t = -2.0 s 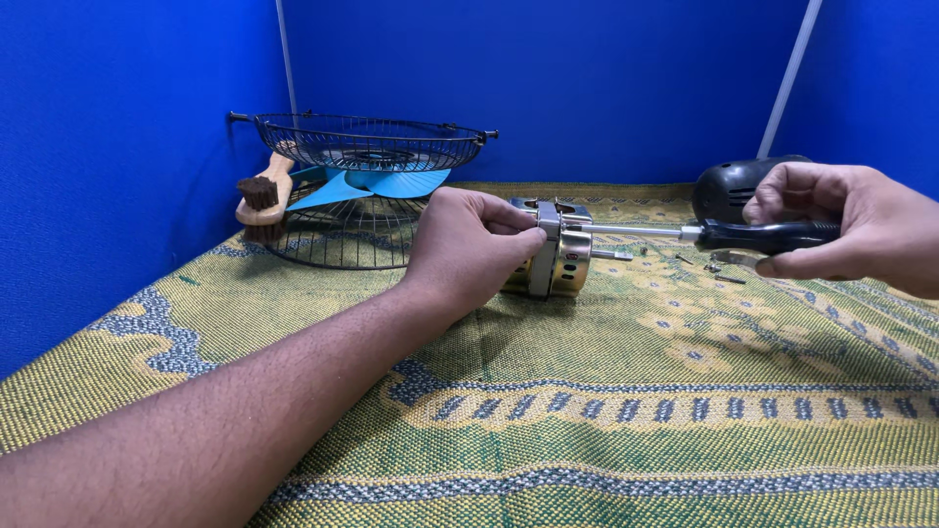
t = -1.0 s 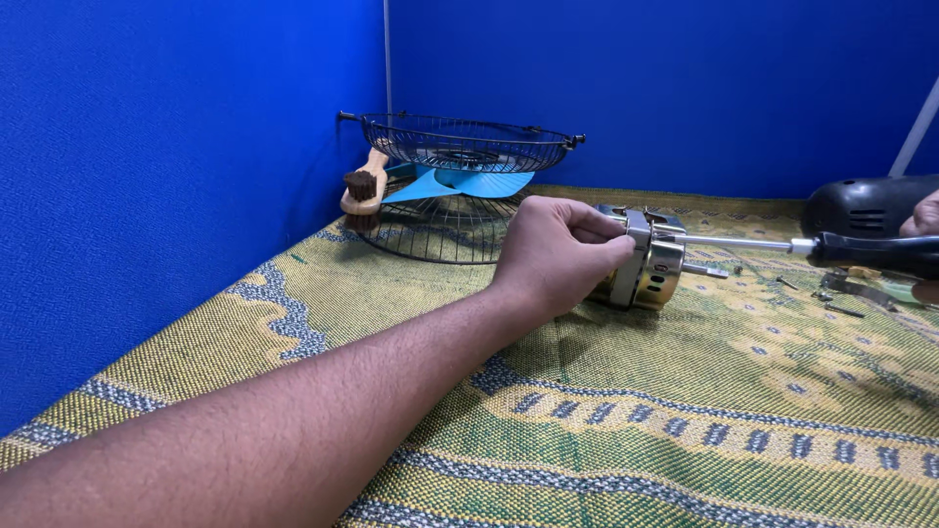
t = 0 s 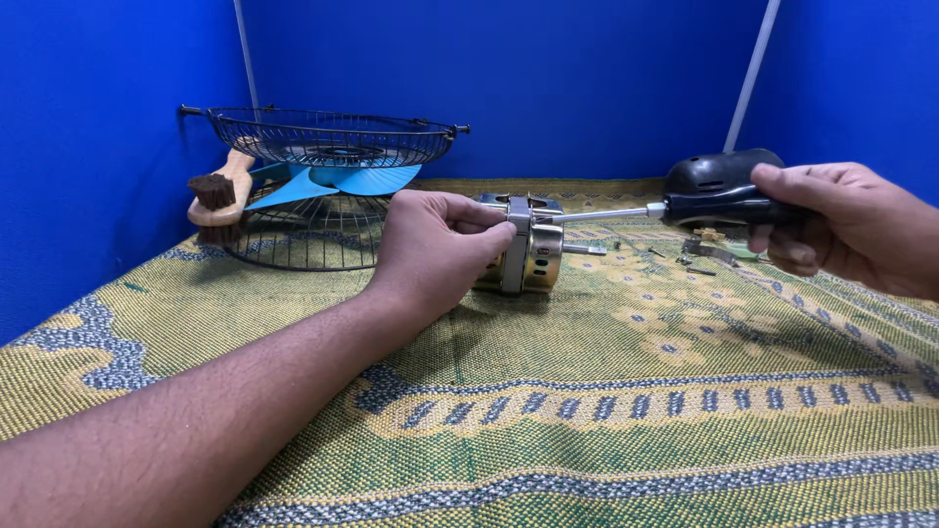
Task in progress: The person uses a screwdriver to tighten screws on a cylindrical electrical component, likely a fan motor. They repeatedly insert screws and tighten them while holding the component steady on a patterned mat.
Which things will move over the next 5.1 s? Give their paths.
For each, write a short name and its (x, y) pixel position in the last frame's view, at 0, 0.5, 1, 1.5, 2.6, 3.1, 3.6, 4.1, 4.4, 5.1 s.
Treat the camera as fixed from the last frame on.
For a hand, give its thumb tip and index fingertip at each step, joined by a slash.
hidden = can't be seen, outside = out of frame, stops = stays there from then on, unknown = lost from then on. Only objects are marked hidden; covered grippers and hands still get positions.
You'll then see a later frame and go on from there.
black-handled screwdriver: (682, 210) (692, 229) (688, 231) (688, 227) (662, 216) (649, 206) stops
metal fan motor: (521, 245) (526, 246) (528, 247) (528, 246) (523, 226) (515, 216) stops
left hand: (508, 231)/(504, 224) (518, 231)/(507, 228) (518, 247)/(514, 230) (514, 256)/(504, 244) (519, 249)/(506, 217) (503, 236)/(497, 198) (492, 194)/(493, 198) (503, 202)/(501, 199) (501, 200)/(500, 197) (495, 207)/(495, 198)
right hand: (768, 186)/(735, 202) (791, 259)/(772, 224) (786, 263)/(752, 237) (806, 209)/(760, 240) (721, 223)/(708, 230) (728, 210)/(720, 228) (747, 205)/(732, 218) (747, 202)/(737, 219) (739, 215)/(733, 228) (734, 211)/(739, 221)

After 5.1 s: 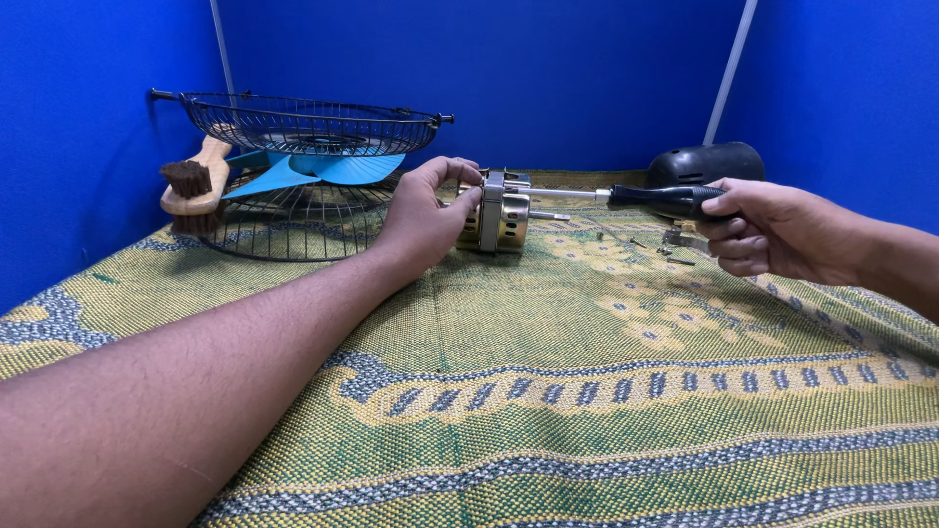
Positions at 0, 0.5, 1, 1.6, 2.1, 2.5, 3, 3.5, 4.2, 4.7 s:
left hand: (474, 199)/(474, 190) (471, 180)/(467, 172) (469, 191)/(464, 170) stops
right hand: (709, 202)/(714, 212) (709, 181)/(710, 225) (709, 197)/(721, 226) (694, 189)/(706, 236) (702, 202)/(698, 223) (710, 215)/(699, 226) (696, 194)/(705, 238) (707, 189)/(696, 240) (707, 188)/(700, 240) (711, 195)/(713, 224)

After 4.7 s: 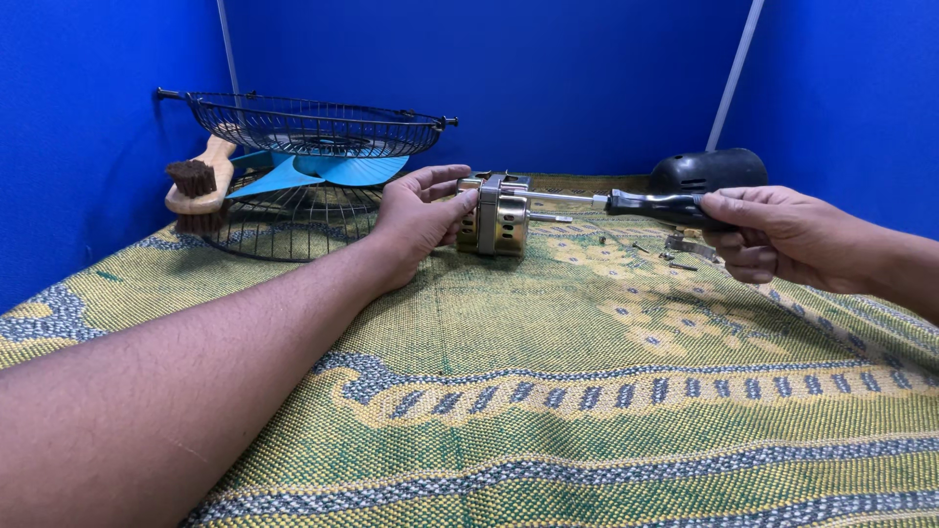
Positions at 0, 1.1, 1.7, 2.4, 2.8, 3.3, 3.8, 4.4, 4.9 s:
left hand: (472, 195)/(466, 172) (477, 197)/(473, 174) (475, 196)/(468, 173) (478, 192)/(473, 166) (483, 198)/(477, 173) (478, 202)/(473, 179) (477, 201)/(473, 178) (486, 190)/(483, 164) (495, 214)/(484, 173)
right hand: (717, 201)/(719, 230) (720, 211)/(708, 217) (709, 200)/(714, 221) (725, 193)/(707, 187) (731, 191)/(716, 196) (704, 202)/(685, 209) (703, 187)/(712, 217) (674, 231)/(662, 204) (666, 233)/(648, 209)

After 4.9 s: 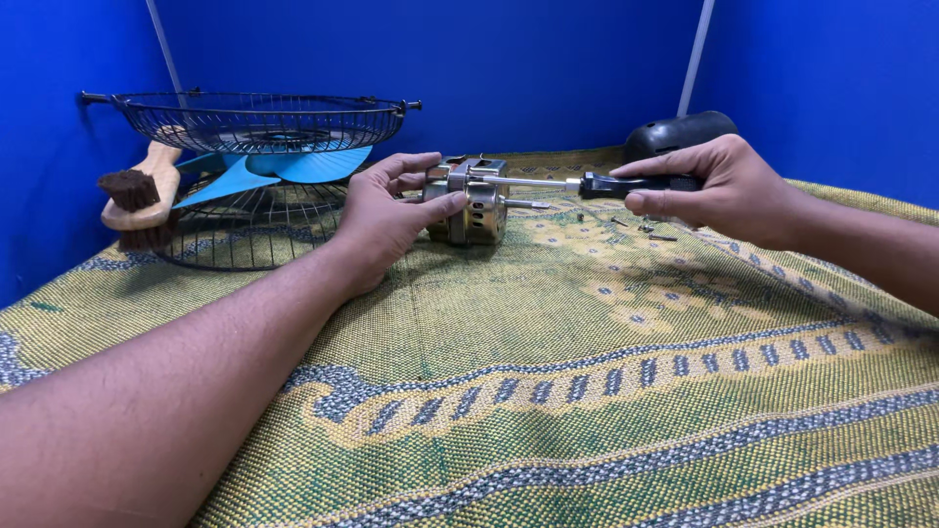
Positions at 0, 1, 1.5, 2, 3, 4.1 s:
black-handled screwdriver: (594, 186) (579, 193) (581, 194) (581, 194) (642, 192) (618, 252)
left hand: (457, 201)/(441, 158) (465, 212)/(454, 161) (466, 207)/(453, 157) (470, 214)/(460, 162) (471, 192)/(432, 140) (459, 182)/(435, 177)
right hand: (636, 206)/(616, 182) (609, 200)/(588, 195) (607, 201)/(591, 195) (599, 201)/(590, 206) (631, 189)/(660, 230) (652, 245)/(657, 241)

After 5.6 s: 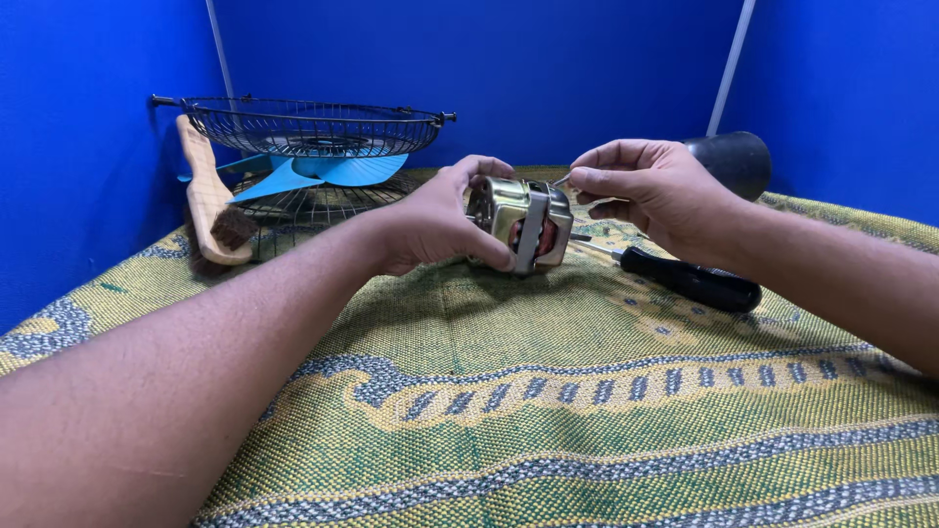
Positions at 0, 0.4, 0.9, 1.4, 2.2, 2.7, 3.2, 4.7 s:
long thin screw: (560, 180) (541, 193) hidden hidden hidden hidden hidden hidden
small metal nut: hidden hidden hidden hidden hidden hidden (654, 153) (559, 173)
left hand: (507, 267)/(511, 174) (498, 268)/(484, 164) (494, 267)/(484, 165) (497, 270)/(487, 166) (499, 270)/(487, 165) (498, 269)/(484, 165) (551, 177)/(511, 126) (551, 183)/(540, 181)
right hand: (583, 176)/(579, 173) (563, 188)/(558, 192) (550, 197)/(551, 206) (612, 243)/(628, 243) (767, 243)/(766, 239) (774, 234)/(778, 233) (676, 144)/(665, 149) (578, 171)/(570, 181)

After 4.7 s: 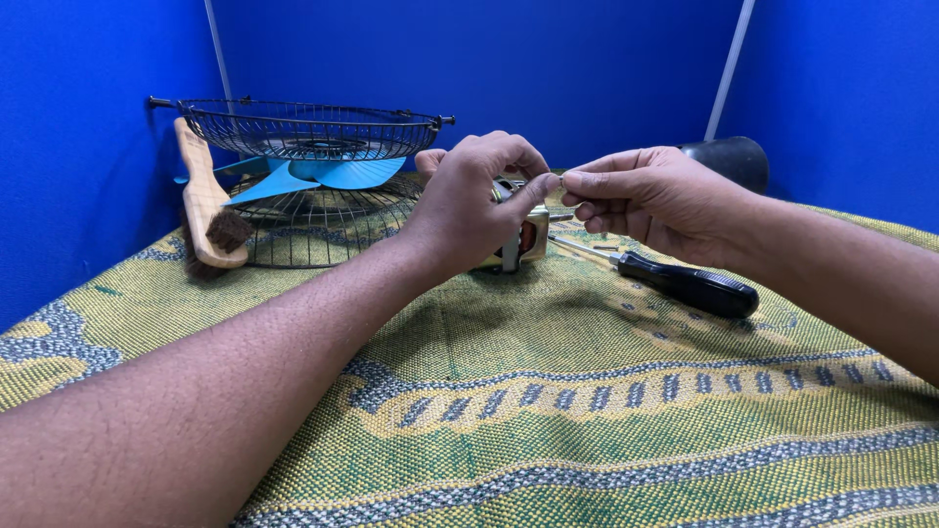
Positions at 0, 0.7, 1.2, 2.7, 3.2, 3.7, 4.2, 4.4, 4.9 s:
small metal nut: (560, 177) (561, 177) hidden (496, 204) hidden hidden hidden hidden hidden
left hand: (552, 188)/(541, 185) (551, 180)/(537, 177) (566, 192)/(562, 177) (490, 206)/(483, 202) (496, 216)/(487, 212) (500, 216)/(489, 209) (501, 212)/(497, 203) (496, 213)/(496, 205) (480, 204)/(490, 203)
right hand: (579, 176)/(571, 185) (580, 184)/(567, 183) (581, 171)/(566, 188) (546, 201)/(540, 193) (533, 210)/(529, 202) (540, 212)/(529, 191) (545, 213)/(532, 196) stops

